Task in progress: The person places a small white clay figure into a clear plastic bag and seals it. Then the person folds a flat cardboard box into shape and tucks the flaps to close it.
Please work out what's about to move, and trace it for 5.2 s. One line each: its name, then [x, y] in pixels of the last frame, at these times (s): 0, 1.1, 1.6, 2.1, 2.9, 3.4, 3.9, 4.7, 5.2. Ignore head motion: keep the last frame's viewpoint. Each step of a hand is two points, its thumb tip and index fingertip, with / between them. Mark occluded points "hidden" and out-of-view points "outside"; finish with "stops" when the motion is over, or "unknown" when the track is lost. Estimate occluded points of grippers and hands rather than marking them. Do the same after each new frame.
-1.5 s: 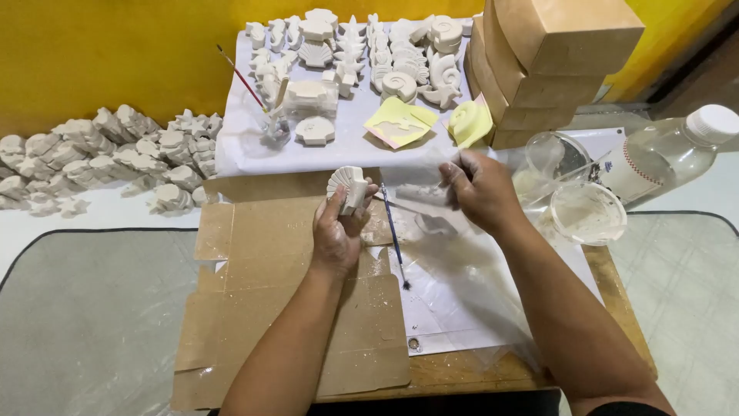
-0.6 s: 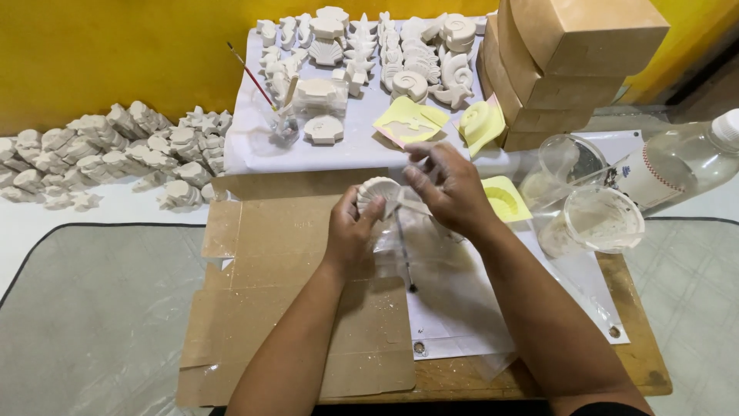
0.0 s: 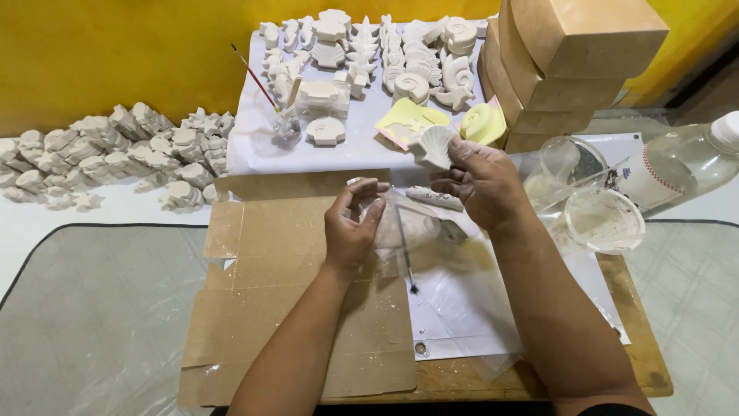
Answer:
white clay scallop shell figure: [436, 147] [429, 167] [439, 170] [438, 168] [411, 180] [398, 180] [382, 180] [383, 182] [376, 189]
small clear plastic bag: [398, 229] [399, 225] [402, 222] [402, 224] [399, 230] [394, 233] [386, 234] stops
left hand: [383, 200]/[376, 180] [399, 208]/[382, 191] [397, 205]/[381, 188] [400, 207]/[386, 191] [386, 199]/[383, 187] [385, 193]/[385, 176] [373, 192]/[368, 178] [374, 192]/[361, 168] [363, 188]/[357, 174]
right hand: [453, 142]/[440, 151] [433, 178]/[437, 153] [442, 171]/[445, 144] [442, 160]/[441, 144] [413, 181]/[412, 157] [398, 179]/[400, 159] [414, 189]/[410, 165] [411, 190]/[407, 163] [405, 192]/[402, 185]

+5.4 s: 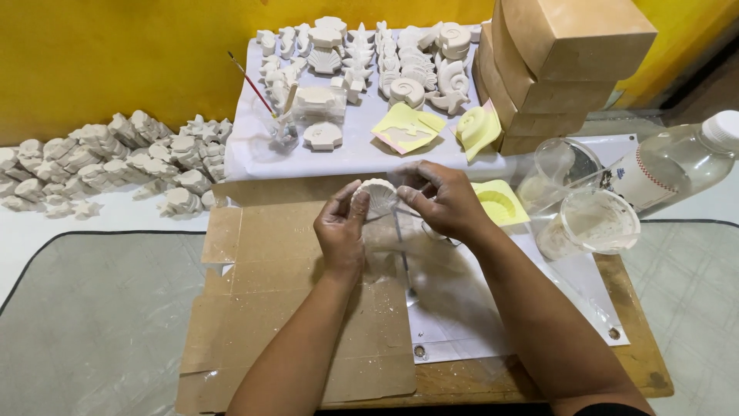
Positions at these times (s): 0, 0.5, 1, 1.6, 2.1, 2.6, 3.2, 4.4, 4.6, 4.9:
white clay scallop shell figure: [375, 198] [396, 185] [403, 199] [405, 194] [382, 197] [381, 193] [387, 201] [376, 207] [380, 209] [384, 207]
small clear plastic bag: [380, 239] [388, 237] [390, 232] [402, 230] [387, 236] [386, 232] [398, 230] [389, 232] stops
left hand: [365, 195]/[355, 181] [373, 194]/[372, 187] [367, 196]/[371, 199] [399, 207]/[396, 200] [382, 198]/[383, 194] [379, 195]/[381, 193] [380, 201]/[371, 178] [398, 214]/[382, 196] [403, 218]/[387, 201] [397, 214]/[386, 200]
right hand: [400, 191]/[396, 175] [407, 189]/[406, 162] [407, 207]/[402, 182] [414, 198]/[412, 172] [418, 184]/[408, 173] [409, 196]/[409, 196] [406, 185]/[410, 193] [392, 212]/[391, 192] [395, 214]/[394, 195] [408, 215]/[406, 198]

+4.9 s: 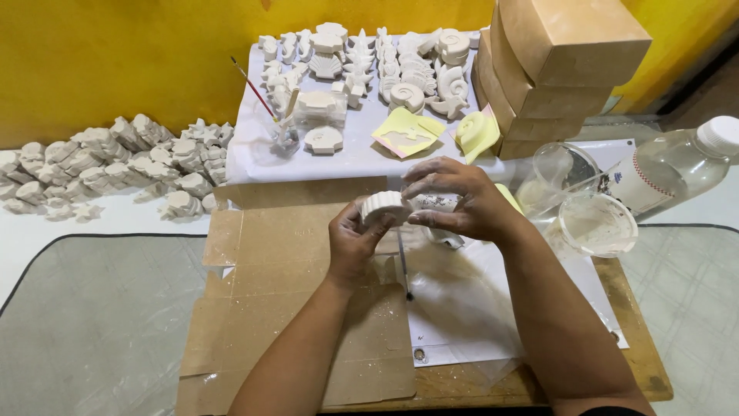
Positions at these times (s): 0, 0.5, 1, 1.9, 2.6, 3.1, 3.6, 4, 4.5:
white clay scallop shell figure: [385, 209] [406, 214] [404, 205] [413, 215] [418, 228] [410, 224] [415, 227] [401, 221] [392, 212]
small clear plastic bag: [389, 237] [407, 236] [411, 234] [421, 242] [417, 241] [400, 236] [425, 200] [412, 187] [402, 184]
left hand: [397, 216]/[386, 202] [401, 215]/[405, 214] [388, 205]/[390, 190] [421, 232]/[419, 225] [423, 240]/[424, 230] [423, 233]/[421, 228] [422, 241]/[426, 233] [411, 230]/[412, 220] [401, 213]/[397, 206]
right hand: [408, 217]/[406, 200] [418, 194]/[423, 201] [408, 201]/[405, 187] [403, 205]/[402, 201] [410, 191]/[414, 198] [408, 200]/[408, 195] [424, 177]/[427, 173] [420, 207]/[438, 129] [404, 190]/[404, 189]

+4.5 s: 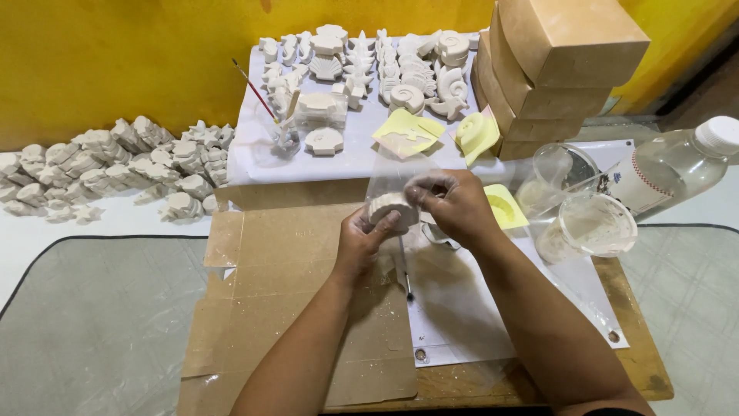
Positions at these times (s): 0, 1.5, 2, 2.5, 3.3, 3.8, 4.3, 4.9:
white clay scallop shell figure: [393, 213] [387, 228] [385, 198] [392, 188] [388, 213] [389, 208] [396, 215] [374, 207]
small clear plastic bag: [402, 185] [378, 205] [406, 167] [406, 168] [409, 188] [400, 196] [406, 186] [353, 180]
left hand: [401, 214]/[397, 208] [369, 200]/[374, 198] [391, 207]/[384, 191] [407, 219]/[399, 227] [390, 209]/[390, 208] [375, 196]/[388, 197] [383, 201]/[398, 205] [355, 193]/[365, 193]
right hand: [404, 191]/[404, 191] [394, 207]/[408, 215] [402, 185]/[407, 180] [397, 178]/[410, 177] [409, 181]/[421, 191] [386, 194]/[393, 188] [397, 189]/[406, 192] [384, 221]/[396, 222]

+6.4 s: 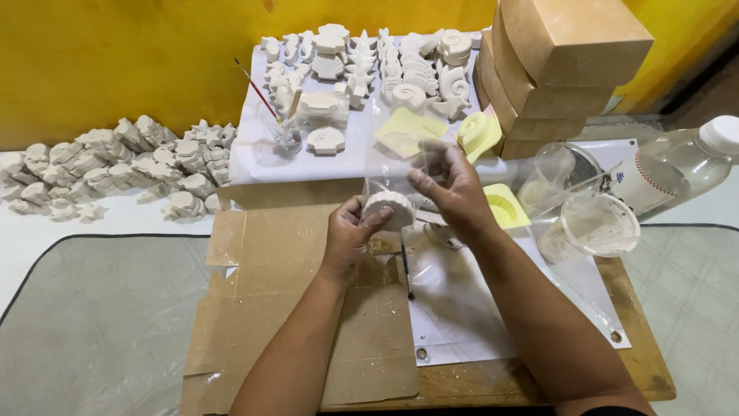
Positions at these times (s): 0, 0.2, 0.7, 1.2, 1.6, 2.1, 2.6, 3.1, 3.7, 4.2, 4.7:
white clay scallop shell figure: [388, 211] [384, 214] [371, 204] [383, 214] [393, 214] [421, 224] [402, 238] [398, 233] [375, 216] [376, 221] [376, 224]
small clear plastic bag: [400, 168] [410, 173] [414, 178] [423, 194] [431, 194] [436, 196] [422, 204] [417, 191] [363, 176] [361, 180] [365, 183]
left hand: [394, 208]/[382, 205] [392, 212]/[381, 206] [374, 202]/[358, 182] [388, 212]/[380, 186] [393, 216]/[384, 190] [403, 214]/[401, 196] [399, 215]/[399, 212] [385, 204]/[384, 205] [363, 191]/[357, 185] [365, 191]/[369, 192] [348, 186]/[363, 188]
right hand: [411, 175]/[423, 148] [440, 155]/[462, 117] [460, 145]/[459, 165] [450, 159]/[445, 170] [467, 144]/[452, 169] [428, 179]/[432, 183] [418, 208]/[426, 197] [435, 187]/[451, 184] [377, 220]/[382, 207] [379, 219]/[383, 209] [382, 203]/[381, 197]

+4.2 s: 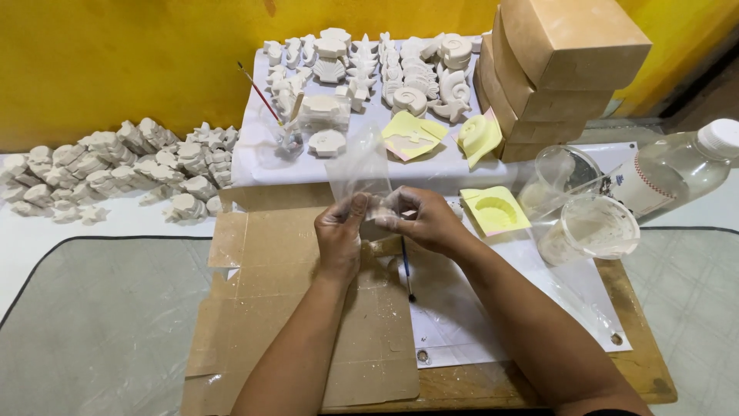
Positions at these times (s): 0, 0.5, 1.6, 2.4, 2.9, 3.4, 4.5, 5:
small clear plastic bag: [363, 183] [366, 185] [374, 193] [374, 187] [371, 194] [376, 208] [381, 219] [381, 216]
left hand: [366, 193]/[370, 194] [350, 188]/[364, 190] [354, 194]/[368, 191] [351, 191]/[367, 187] [354, 192]/[354, 194] [350, 199]/[349, 181] [371, 207]/[372, 201] [371, 204]/[369, 191]
right hand: [380, 221]/[384, 211] [383, 205]/[382, 199] [391, 186]/[392, 193] [380, 210]/[382, 212] [389, 199]/[390, 184] [382, 214]/[378, 195] [387, 219]/[388, 202] [393, 213]/[391, 208]

